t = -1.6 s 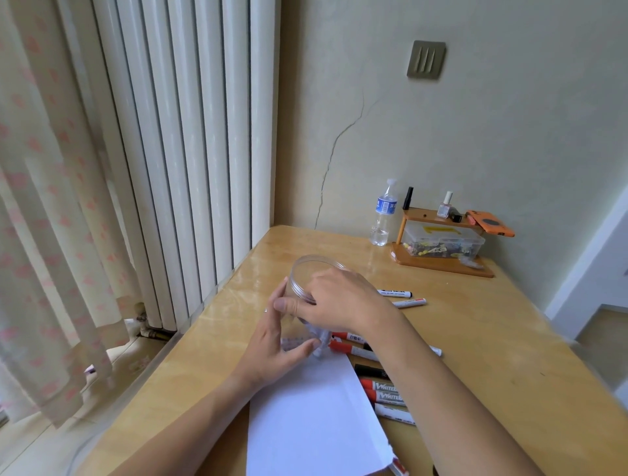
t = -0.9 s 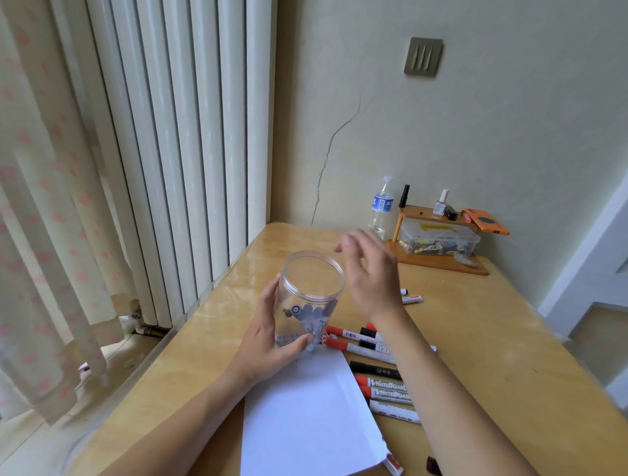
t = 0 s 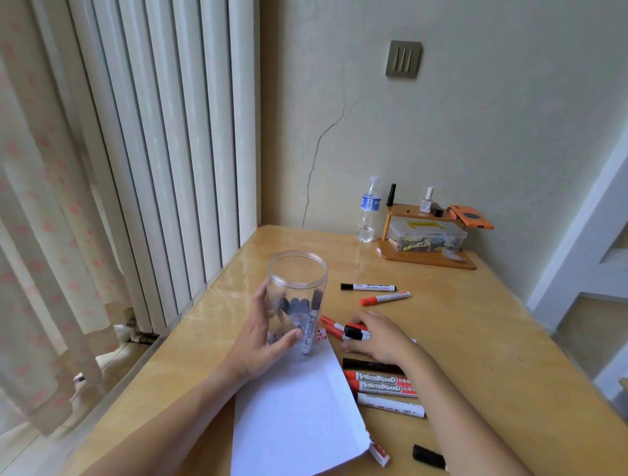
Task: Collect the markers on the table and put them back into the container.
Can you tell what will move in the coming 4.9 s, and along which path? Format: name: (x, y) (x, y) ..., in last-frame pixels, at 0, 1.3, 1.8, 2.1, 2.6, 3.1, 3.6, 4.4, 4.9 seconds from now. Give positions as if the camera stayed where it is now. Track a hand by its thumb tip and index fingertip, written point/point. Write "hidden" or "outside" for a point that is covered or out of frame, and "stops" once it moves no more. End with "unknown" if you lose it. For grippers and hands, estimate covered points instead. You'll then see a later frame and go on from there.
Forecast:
clear plastic jar: (295, 302) (301, 297) (295, 301) (295, 301) (296, 300) (310, 282) (313, 278) (310, 282) (305, 284)
small bunch of red and black markers: (351, 333) (343, 232) (304, 263) (302, 283) hidden hidden hidden hidden hidden
pair of red and black markers: (378, 292) (378, 292) (378, 292) (378, 292) (378, 292) (370, 289) (367, 291) (351, 200) (319, 229)
left hand: (301, 329)/(277, 275) (301, 330)/(273, 274) (300, 326)/(268, 272) (300, 329)/(269, 275) (299, 325)/(273, 271) (318, 303)/(290, 259) (320, 302)/(294, 259) (319, 314)/(288, 264) (314, 308)/(283, 261)
right hand: (339, 345)/(351, 326) (335, 217)/(334, 218) (285, 257)/(294, 256) (289, 262)/(296, 243) (325, 251)/(319, 253) (371, 304)/(369, 278) (359, 297)/(367, 293) (348, 191)/(347, 195) (308, 227)/(316, 243)

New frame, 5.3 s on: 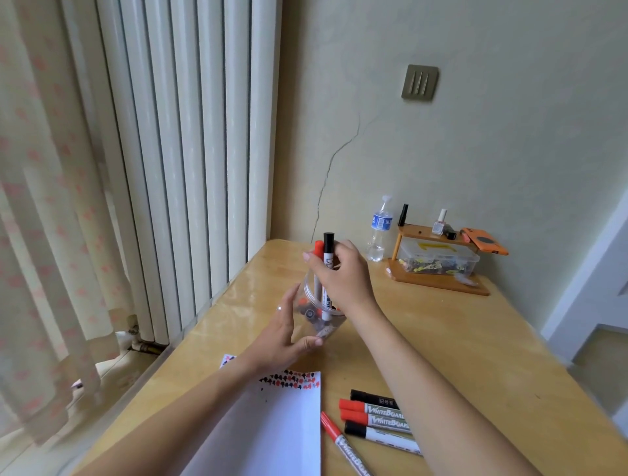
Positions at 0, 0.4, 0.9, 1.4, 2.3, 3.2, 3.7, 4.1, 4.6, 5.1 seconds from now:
clear plastic jar: (318, 308) (314, 303) (308, 301) (307, 301) (335, 314) (327, 313) (355, 314) (339, 313) (344, 323) (336, 311)
pair of red and black markers: (324, 275) (331, 269) (309, 290) hidden hidden hidden hidden hidden hidden hidden
large bunch of red and black whiteboard markers: (380, 419) (380, 419) (380, 419) (379, 432) (380, 424) (382, 380) (429, 264) (374, 276) (356, 279) (356, 296)
left hand: (326, 335)/(299, 279) (321, 329)/(296, 279) (317, 329)/(291, 281) (319, 330)/(295, 296) (344, 348)/(319, 302) (339, 345)/(319, 308) (349, 349)/(336, 289) (346, 347)/(325, 291) (351, 354)/(334, 294) (342, 349)/(328, 292)
right hand: (306, 255)/(312, 258) (316, 257)/(331, 259) (341, 268)/(341, 269) (328, 440)/(334, 354) (358, 450)/(356, 377) (361, 381)/(371, 359) (417, 244)/(432, 235) (361, 259)/(368, 265) (330, 263)/(344, 254) (340, 295)/(356, 261)

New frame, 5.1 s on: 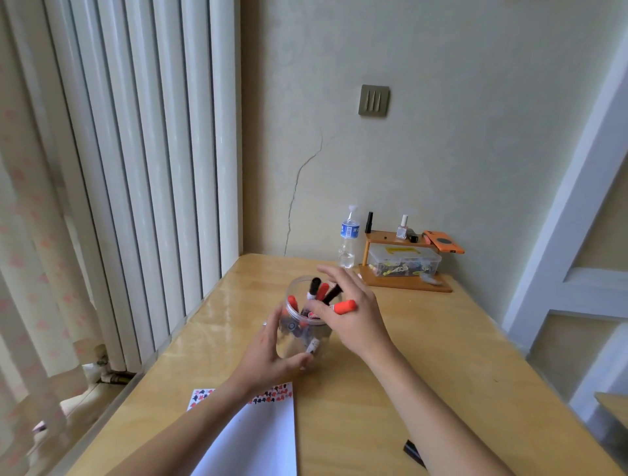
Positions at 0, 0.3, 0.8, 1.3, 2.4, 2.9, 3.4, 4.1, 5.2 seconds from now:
clear plastic jar: (306, 318) (312, 319) (308, 318) (315, 320) (351, 345) (336, 341) (328, 337) (321, 335) (323, 323)
large bunch of red and black whiteboard markers: (322, 302) (322, 307) (318, 304) (321, 322) hidden hidden hidden hidden hidden
white marker with black cap: (416, 454) (416, 454) (416, 454) (416, 454) (418, 292) (377, 310) (345, 300) (342, 314) hidden
left hand: (314, 354)/(298, 300) (317, 355)/(302, 299) (312, 352)/(300, 303) (319, 356)/(303, 305) (349, 379)/(331, 321) (337, 378)/(321, 319) (334, 372)/(314, 315) (334, 367)/(314, 312) (314, 372)/(305, 309)
right hand: (307, 302)/(320, 269) (308, 294)/(359, 249) (315, 284)/(348, 248) (335, 291)/(329, 282) (433, 260)/(444, 263) (392, 284)/(401, 278) (362, 292)/(369, 285) (334, 301)/(334, 285) (314, 371)/(339, 325)

